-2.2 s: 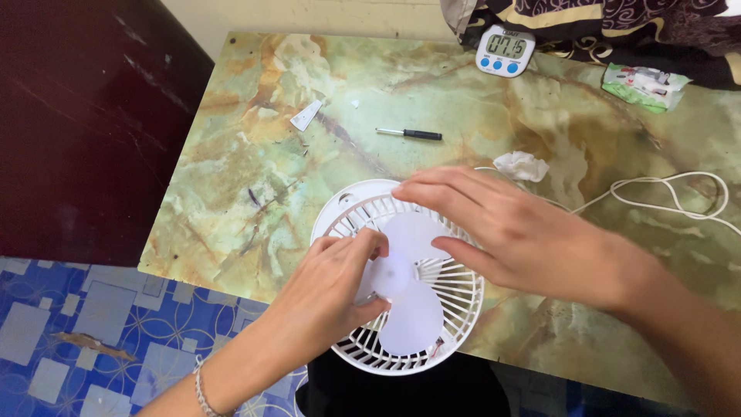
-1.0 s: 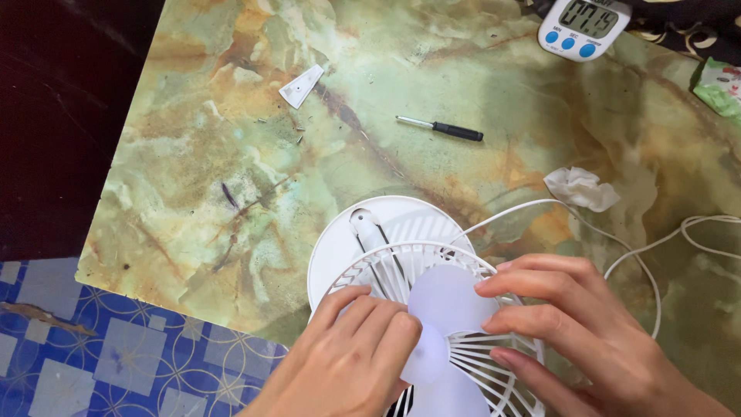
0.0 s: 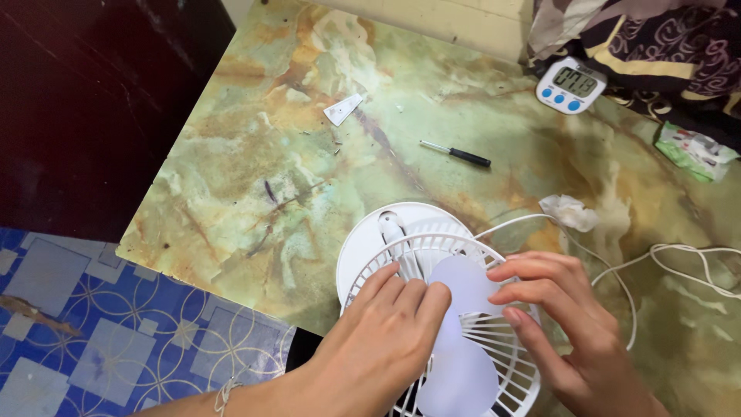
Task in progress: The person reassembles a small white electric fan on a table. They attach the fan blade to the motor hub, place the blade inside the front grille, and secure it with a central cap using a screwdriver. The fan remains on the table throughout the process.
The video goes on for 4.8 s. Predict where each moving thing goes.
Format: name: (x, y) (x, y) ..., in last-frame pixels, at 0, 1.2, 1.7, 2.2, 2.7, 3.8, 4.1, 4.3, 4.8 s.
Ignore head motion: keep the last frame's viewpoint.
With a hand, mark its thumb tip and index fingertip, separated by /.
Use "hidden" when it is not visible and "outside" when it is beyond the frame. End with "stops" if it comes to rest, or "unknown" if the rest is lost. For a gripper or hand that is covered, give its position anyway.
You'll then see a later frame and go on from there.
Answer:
small white electric fan: (438, 315) (406, 298) (403, 287) (407, 284) (404, 277) (405, 284) stops
left hand: (411, 343)/(430, 303) (365, 321)/(404, 292) (392, 302)/(400, 291) (391, 297)/(403, 287) (388, 294)/(404, 275) (396, 315)/(396, 288) (385, 312)/(397, 288) stops
right hand: (509, 311)/(500, 297) (476, 201)/(465, 177) (340, 160)/(334, 154) (351, 148)/(352, 144) (456, 317)/(451, 300) (439, 296)/(437, 282) (439, 294)/(435, 280) (441, 296)/(435, 281) (446, 297)/(439, 286)

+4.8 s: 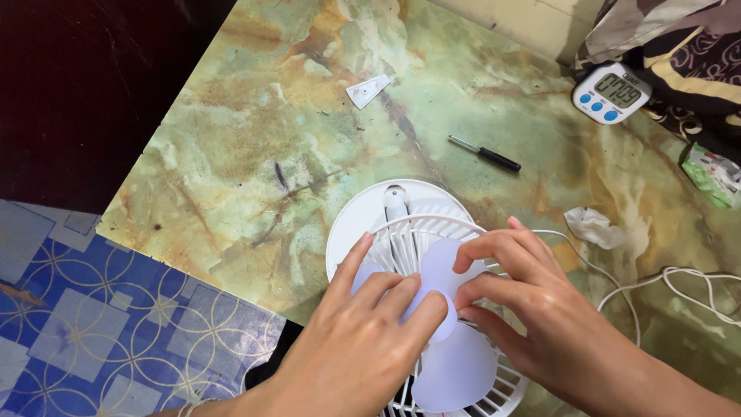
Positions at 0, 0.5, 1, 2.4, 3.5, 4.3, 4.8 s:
small white electric fan: (426, 305) (428, 305) (431, 305) (430, 298) (428, 306) (410, 320) (432, 338)
small black-handled screwdriver: (485, 153) (485, 153) (485, 153) (485, 153) (485, 153) (485, 153) (527, 171)
left hand: (410, 330)/(421, 309) (413, 333)/(424, 309) (414, 334)/(423, 310) (411, 318)/(429, 282) (395, 358)/(420, 292) (384, 357)/(403, 305) (407, 366)/(426, 318)
right hand: (470, 320)/(466, 310) (469, 315)/(469, 296) (463, 308)/(461, 282) (465, 316)/(462, 280) (611, 254)/(633, 237) (552, 207)/(566, 185) (547, 178)/(553, 163)

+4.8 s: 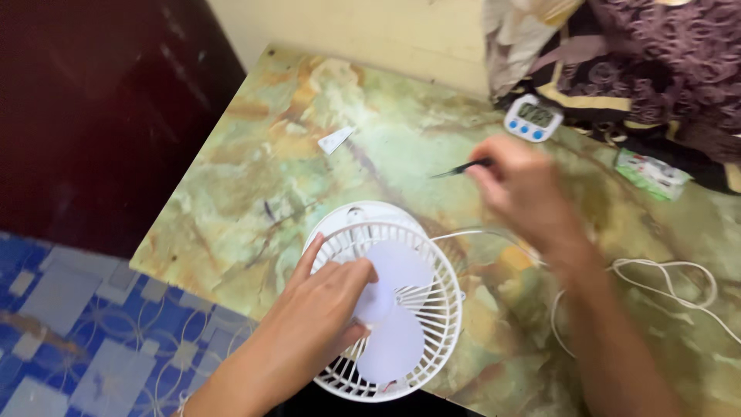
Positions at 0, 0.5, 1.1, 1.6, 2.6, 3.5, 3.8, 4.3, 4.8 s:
small white electric fan: (380, 303) (379, 296) (376, 285) (377, 288) stops
small black-handled screwdriver: (462, 169) (415, 281) (409, 277) (408, 286) hidden hidden hidden hidden hidden
right hand: (470, 169)/(474, 157) (420, 297)/(423, 266) (408, 294)/(411, 259) (401, 299)/(407, 265) (402, 288)/(411, 258) (403, 274)/(398, 233) (405, 276)/(397, 238) (387, 273)/(397, 252) (434, 295)/(390, 241)

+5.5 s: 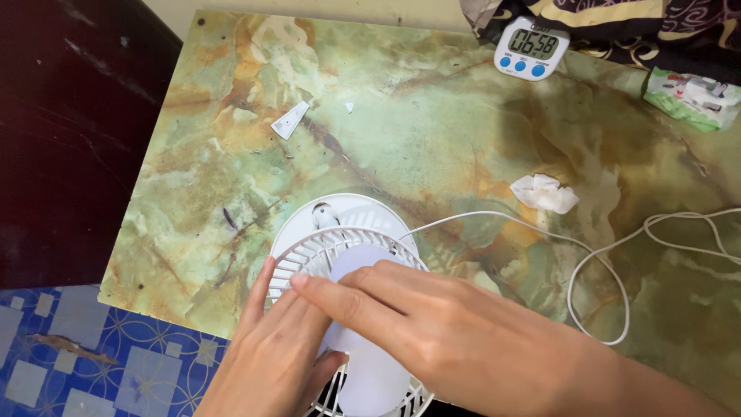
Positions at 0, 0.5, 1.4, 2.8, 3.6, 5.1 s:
small white electric fan: (353, 313) (351, 312) (346, 310) (362, 318) (352, 326) (356, 341)
small black-handled screwdriver: hidden (366, 295) hidden (359, 332) hidden hidden
left hand: (328, 362)/(333, 290) (329, 361)/(332, 301) (326, 358)/(331, 304) (350, 359)/(352, 300) (361, 342)/(331, 293) (373, 354)/(373, 287)
right hand: (392, 353)/(322, 291) (361, 334)/(331, 303) (390, 364)/(351, 319) (358, 336)/(372, 311) (427, 355)/(402, 322) (359, 348)/(384, 327)

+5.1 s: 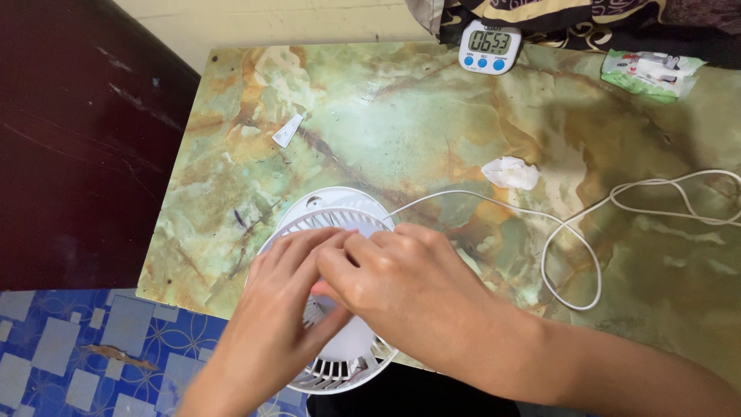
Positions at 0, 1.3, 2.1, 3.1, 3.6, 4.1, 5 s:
small black-handled screwdriver: hidden hidden hidden hidden (353, 276) (350, 255) hidden
left hand: (349, 306)/(341, 244) (362, 371)/(337, 271) (350, 377)/(324, 282) (314, 337)/(323, 292) (311, 334)/(319, 296) (319, 342)/(328, 285) (326, 321)/(331, 279)
right hand: (324, 288)/(344, 270) (323, 273)/(359, 259) (331, 264)/(363, 253) (366, 296)/(351, 268) (374, 313)/(340, 278) (372, 296)/(351, 269) (372, 305)/(339, 286)

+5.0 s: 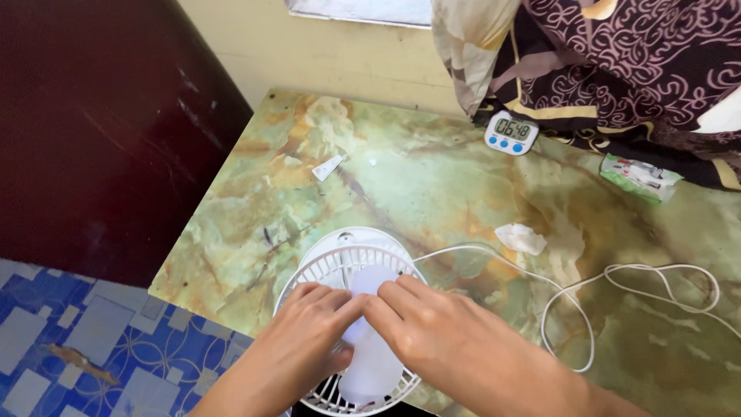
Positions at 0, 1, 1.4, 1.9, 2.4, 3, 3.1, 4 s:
small white electric fan: (353, 322) (348, 325) (353, 320) (353, 318) (356, 319) (355, 321) (357, 322) (382, 322)
small black-handled screwdriver: hidden hidden (379, 311) hidden hidden hidden (395, 288) (426, 338)
left hand: (346, 356)/(361, 314) (342, 358)/(360, 311) (343, 356)/(366, 308) (347, 356)/(366, 303) (345, 360)/(355, 311) (346, 364)/(359, 322) (345, 362)/(358, 316) (355, 341)/(400, 310)
right hand: (410, 342)/(384, 318) (376, 320)/(362, 295) (404, 331)/(381, 301) (375, 303)/(396, 296) (409, 331)/(403, 311) (387, 307)/(392, 289) (403, 317)/(394, 293) (469, 368)/(436, 328)

